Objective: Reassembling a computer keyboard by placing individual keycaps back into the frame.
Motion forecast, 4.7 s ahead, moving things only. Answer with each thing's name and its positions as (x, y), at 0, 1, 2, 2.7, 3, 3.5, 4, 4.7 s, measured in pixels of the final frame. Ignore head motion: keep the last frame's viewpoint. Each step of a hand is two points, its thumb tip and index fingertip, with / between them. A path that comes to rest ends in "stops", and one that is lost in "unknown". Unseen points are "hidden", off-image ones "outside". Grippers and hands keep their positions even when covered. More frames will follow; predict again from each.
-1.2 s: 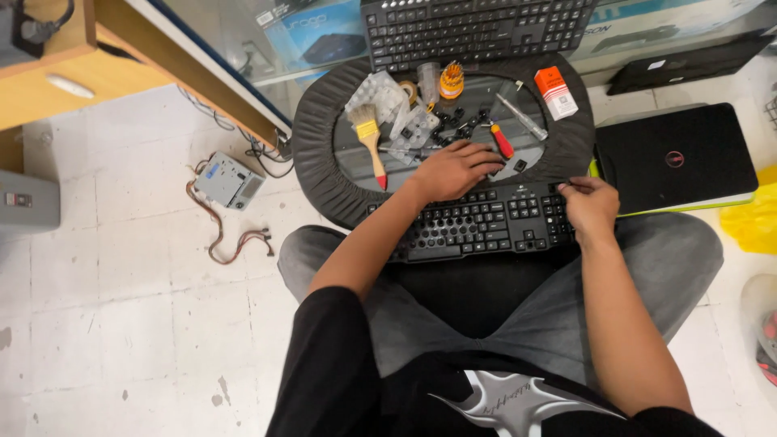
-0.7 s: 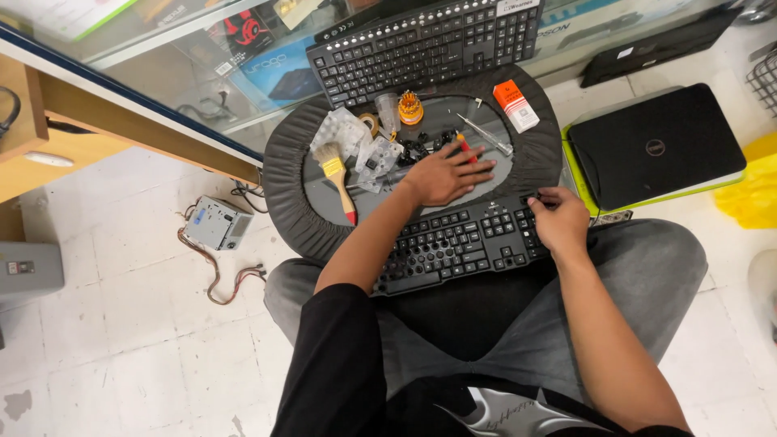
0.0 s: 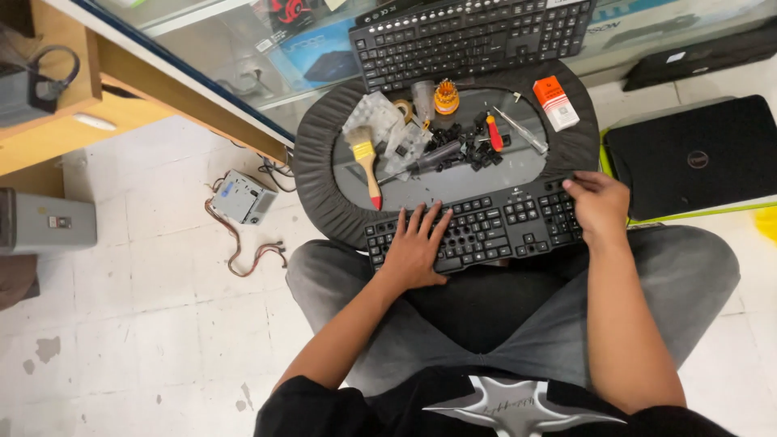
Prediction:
black keyboard with missing keycaps: (476, 228) (456, 219) (445, 223) (454, 220) (457, 221) (448, 218) stops
paintbrush with red-tipped handle: (367, 163) (367, 163) (353, 168) (299, 171) stops
translucent rubber keyboard membrane: (406, 147) (406, 147) (406, 147) (400, 152) (381, 142) (354, 152) stops
black keycap: hidden hidden hidden hidden hidden (339, 171) (385, 192) (391, 223)
left hand: (443, 279)/(452, 210) (432, 278)/(430, 208) (368, 196)/(352, 191) (390, 181)/(386, 165) (386, 168)/(382, 154) (340, 171)/(338, 163) (381, 200)/(379, 187) (395, 230)/(390, 219)
right hand: (564, 183)/(577, 174) (559, 177)/(577, 164) (428, 237)/(422, 223) (431, 233)/(425, 221) (438, 236)/(432, 225) (445, 228)/(440, 215) (449, 208)/(444, 194) (477, 162)/(478, 145)

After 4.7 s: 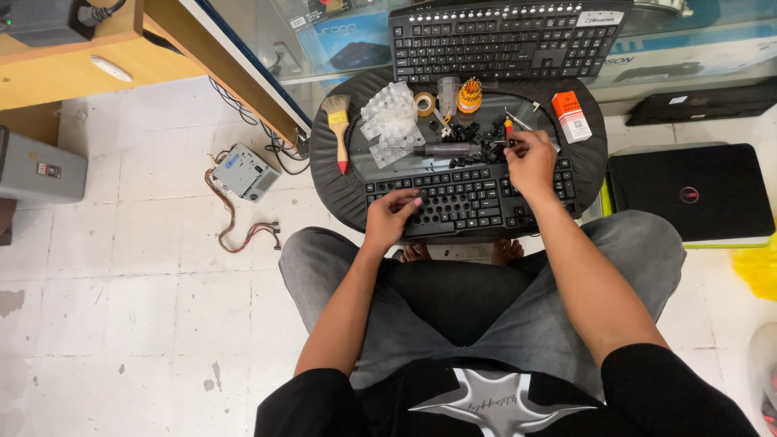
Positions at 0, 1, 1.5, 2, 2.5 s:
left hand: (421, 203)/(417, 193) (409, 193)/(407, 184) (384, 158)/(381, 154) (433, 138)/(439, 125) (426, 128)/(434, 121)

